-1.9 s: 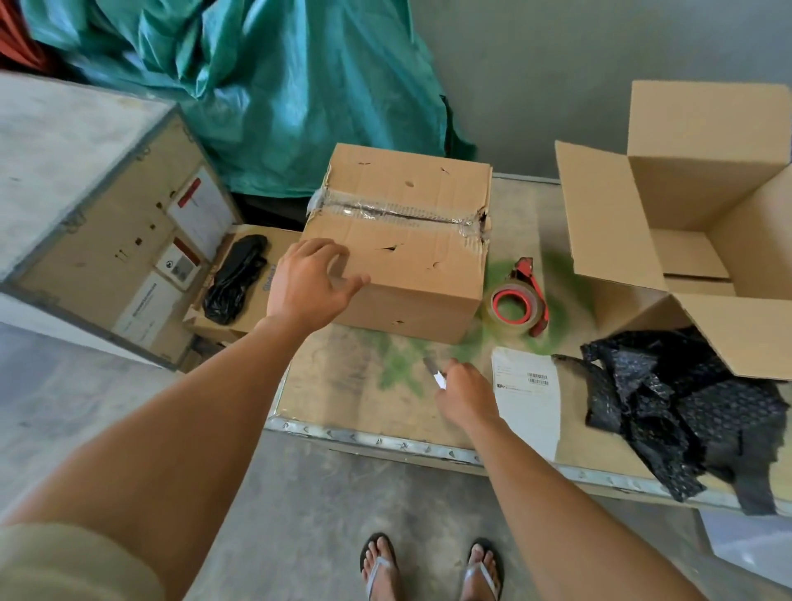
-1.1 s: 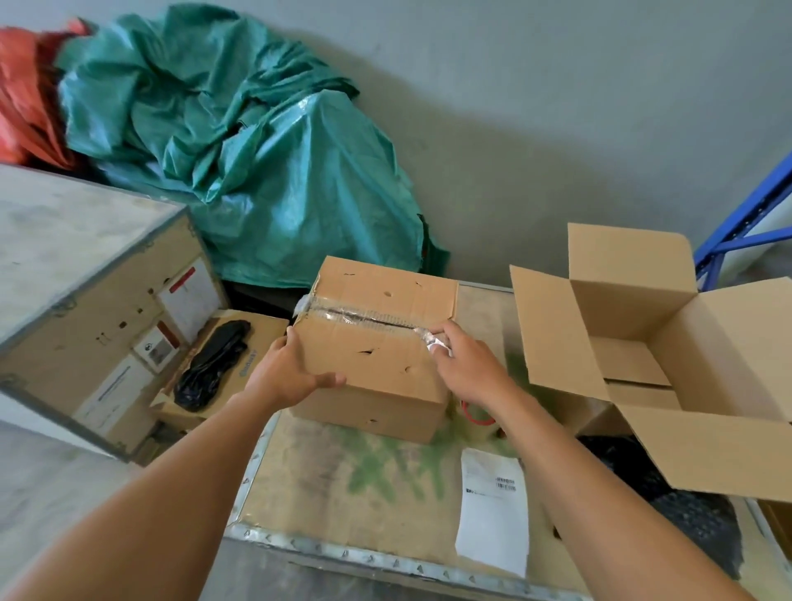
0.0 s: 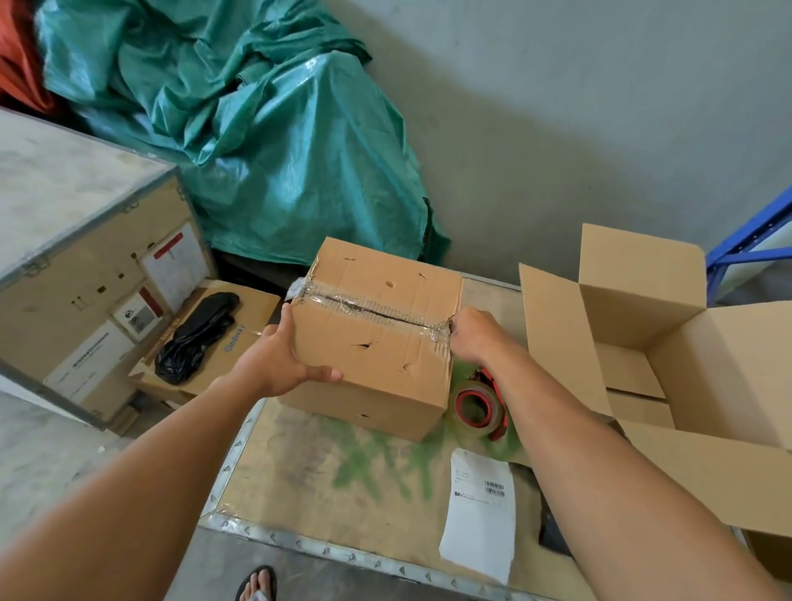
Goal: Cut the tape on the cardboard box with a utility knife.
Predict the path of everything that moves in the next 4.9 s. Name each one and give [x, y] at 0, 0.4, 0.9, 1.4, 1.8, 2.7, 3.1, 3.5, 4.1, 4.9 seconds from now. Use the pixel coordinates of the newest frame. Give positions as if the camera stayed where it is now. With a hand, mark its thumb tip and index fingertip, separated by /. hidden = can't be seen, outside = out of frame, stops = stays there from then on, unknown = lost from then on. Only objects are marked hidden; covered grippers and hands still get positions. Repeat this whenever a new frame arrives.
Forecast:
utility knife with white wrapped handle: [450, 326] [450, 329] [367, 299] [315, 287] [314, 290] [345, 299] [403, 317] [432, 323] [441, 326] [448, 328]
right hand: [461, 336]/[458, 346] [460, 353]/[461, 354] [388, 304]/[356, 290] [347, 282]/[306, 279] [350, 284]/[317, 291] [387, 293]/[350, 303] [425, 307]/[388, 310] [456, 318]/[419, 319] [464, 317]/[439, 320] [472, 319]/[451, 322]

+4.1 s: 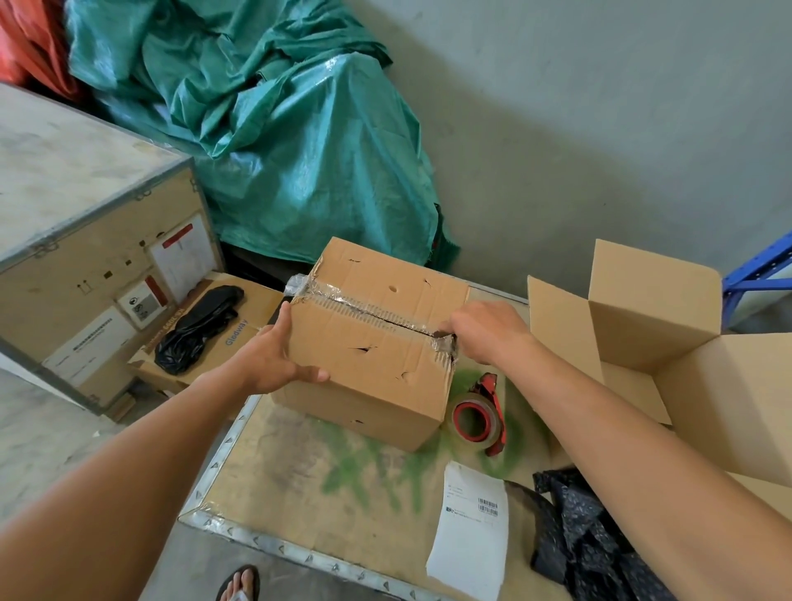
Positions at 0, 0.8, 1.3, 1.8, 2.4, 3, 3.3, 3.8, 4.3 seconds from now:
utility knife with white wrapped handle: [443, 335] [450, 337] [441, 342] [456, 338] [454, 341] [467, 349] [477, 334] [450, 324] [409, 291]
right hand: [467, 327]/[441, 328] [475, 330]/[454, 331] [462, 331]/[459, 342] [483, 331]/[451, 332] [481, 331]/[442, 326] [489, 349]/[455, 342] [516, 333]/[467, 321] [475, 330]/[439, 311] [440, 305]/[397, 276]

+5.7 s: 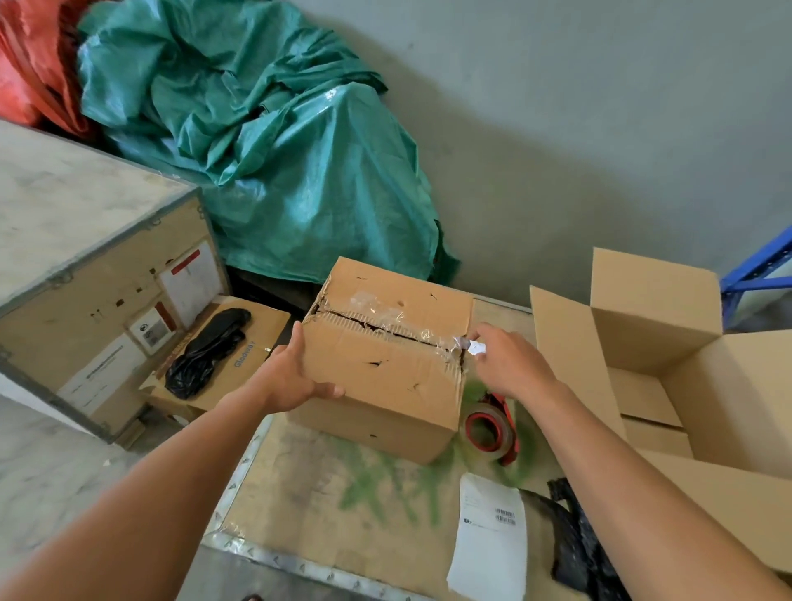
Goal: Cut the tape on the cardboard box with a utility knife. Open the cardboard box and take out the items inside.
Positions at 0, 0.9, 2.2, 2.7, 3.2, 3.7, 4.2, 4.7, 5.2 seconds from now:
utility knife with white wrapped handle: [473, 346] hidden [469, 398] [471, 407] [469, 482] [415, 521] [392, 509] [401, 521] [401, 521]
left hand: [345, 389]/[293, 319] [351, 389]/[295, 319] [350, 389]/[296, 318] [351, 390]/[297, 318] [350, 390]/[299, 318] [349, 390]/[305, 322] [351, 388]/[301, 317] [353, 373]/[310, 313] [342, 354]/[323, 307]
right hand: [483, 355]/[469, 341] [507, 357]/[514, 342] [482, 408]/[459, 389] [490, 420]/[460, 378] [467, 465]/[469, 453] [414, 515]/[416, 505] [397, 512]/[398, 511] [451, 376]/[446, 368] [434, 366]/[438, 345]

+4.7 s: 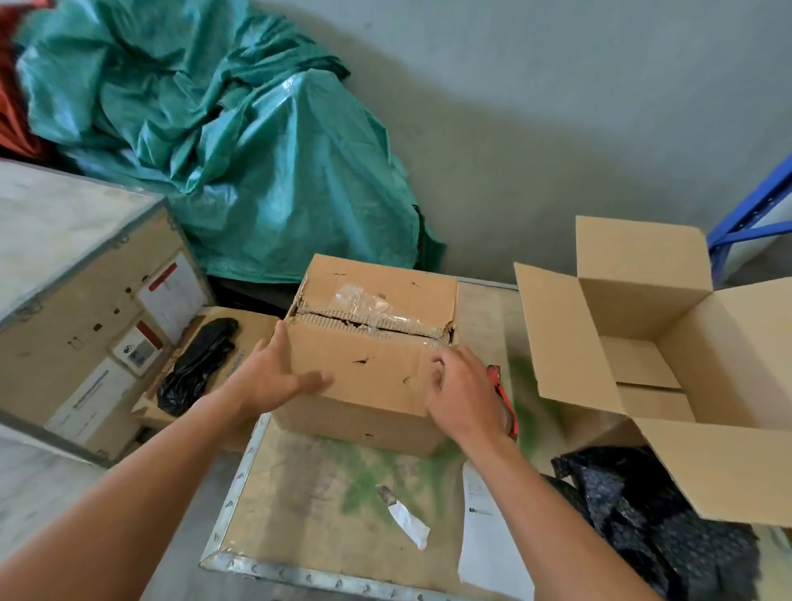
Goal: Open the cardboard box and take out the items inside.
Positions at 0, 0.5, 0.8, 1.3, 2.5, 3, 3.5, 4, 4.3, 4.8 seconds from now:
worn taped cardboard box: [369, 352] [367, 351] [366, 353] [366, 353] [362, 366] [361, 382] [362, 383] [366, 383] [362, 378] [367, 373]
left hand: [336, 376]/[286, 317] [324, 357]/[299, 309] [323, 357]/[296, 307] [316, 344]/[297, 309] [259, 341]/[277, 355] [269, 422]/[276, 354] [291, 390]/[264, 339] [300, 351]/[286, 309] [298, 351]/[289, 312] [300, 349]/[286, 304]
right hand: [438, 367]/[432, 359] [421, 358]/[424, 335] [411, 368]/[425, 333] [413, 328]/[418, 318] [411, 386]/[427, 410] [390, 497]/[409, 443] [410, 440]/[405, 446] [418, 339]/[430, 300] [436, 278]/[439, 262] [405, 308]/[417, 281]

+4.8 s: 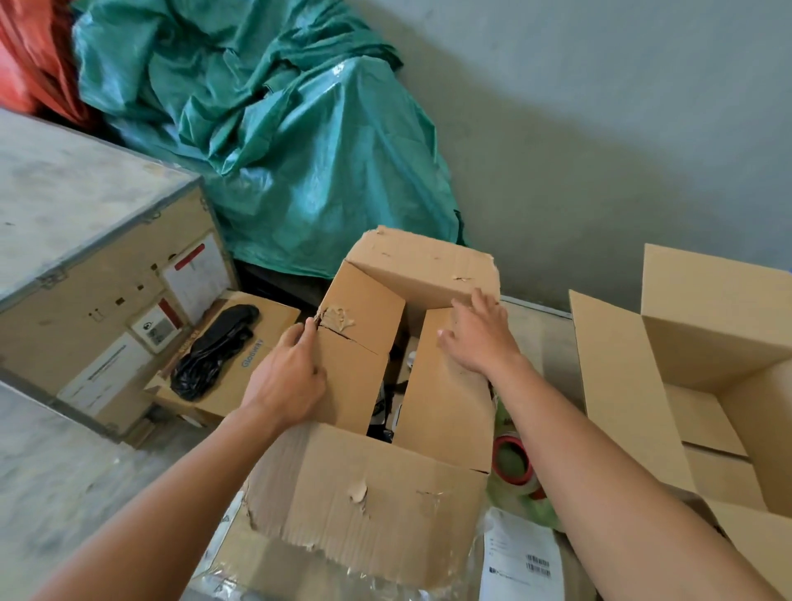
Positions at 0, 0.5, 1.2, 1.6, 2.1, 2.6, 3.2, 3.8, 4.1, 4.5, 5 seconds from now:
worn taped cardboard box: [390, 397] [390, 393] [397, 397] [397, 406] [396, 404] [371, 396] [388, 392] [393, 388] stops
white and green packet: hidden hidden hidden [358, 407] [358, 407] [358, 407] [358, 407] [365, 378] [367, 383] [378, 374] [384, 327]
white and green packet: hidden hidden [433, 423] [433, 423] [433, 423] [433, 423] [433, 423] [415, 394] [418, 388] [424, 383] [435, 365]
scrap of black bubble wrap: hidden hidden hidden [320, 406] [320, 406] [320, 406] [320, 406] [320, 406] [320, 406] [357, 387] [385, 384]
left hand: [320, 363]/[311, 309] [360, 378]/[318, 316] [391, 412]/[343, 320] [312, 315]/[329, 281] [288, 352]/[263, 330] [254, 382]/[265, 344] [287, 374]/[293, 321] [358, 353]/[363, 339] [348, 375]/[379, 363] [367, 390]/[362, 352] [387, 353]/[354, 342]
right hand: [440, 328]/[455, 298] [403, 393]/[398, 369] [493, 347]/[495, 304] [559, 359]/[562, 306] [564, 372]/[579, 348] [520, 386]/[543, 363] [486, 402]/[495, 363] [413, 376]/[428, 370] [399, 389]/[444, 363] [406, 392]/[445, 360] [414, 363]/[459, 342]

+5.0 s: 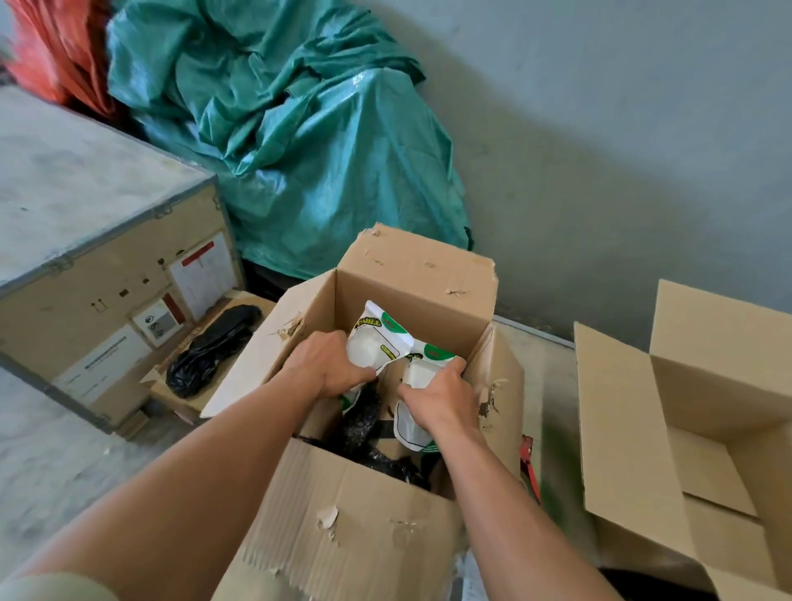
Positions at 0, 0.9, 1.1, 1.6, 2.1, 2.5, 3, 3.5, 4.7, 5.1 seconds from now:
white and green packet: [370, 349] [374, 324] [384, 326] [358, 310] [337, 325] [326, 321] [389, 353] outside [753, 482] [760, 489]
white and green packet: [421, 394] [465, 396] [476, 396] [459, 402] [378, 378] [408, 397] [501, 426] outside outside outside
scrap of black bubble wrap: [360, 415] [402, 393] [386, 399] [367, 379] [358, 390] [359, 366] [359, 366] hidden hidden hidden
left hand: [377, 372]/[345, 357] [375, 324]/[349, 319] [379, 329]/[349, 311] [382, 314]/[347, 306] [359, 325]/[349, 326] [341, 327]/[327, 305] [397, 343]/[360, 307] [719, 401]/[677, 306] [674, 480]/[630, 433] [680, 484]/[636, 447]
right hand: [404, 385]/[453, 367] [421, 368]/[477, 351] [429, 368]/[482, 347] [416, 362]/[444, 359] [363, 373]/[375, 355] [389, 393]/[412, 365] [451, 390]/[485, 357] outside [702, 494]/[730, 469] [703, 490]/[732, 473]

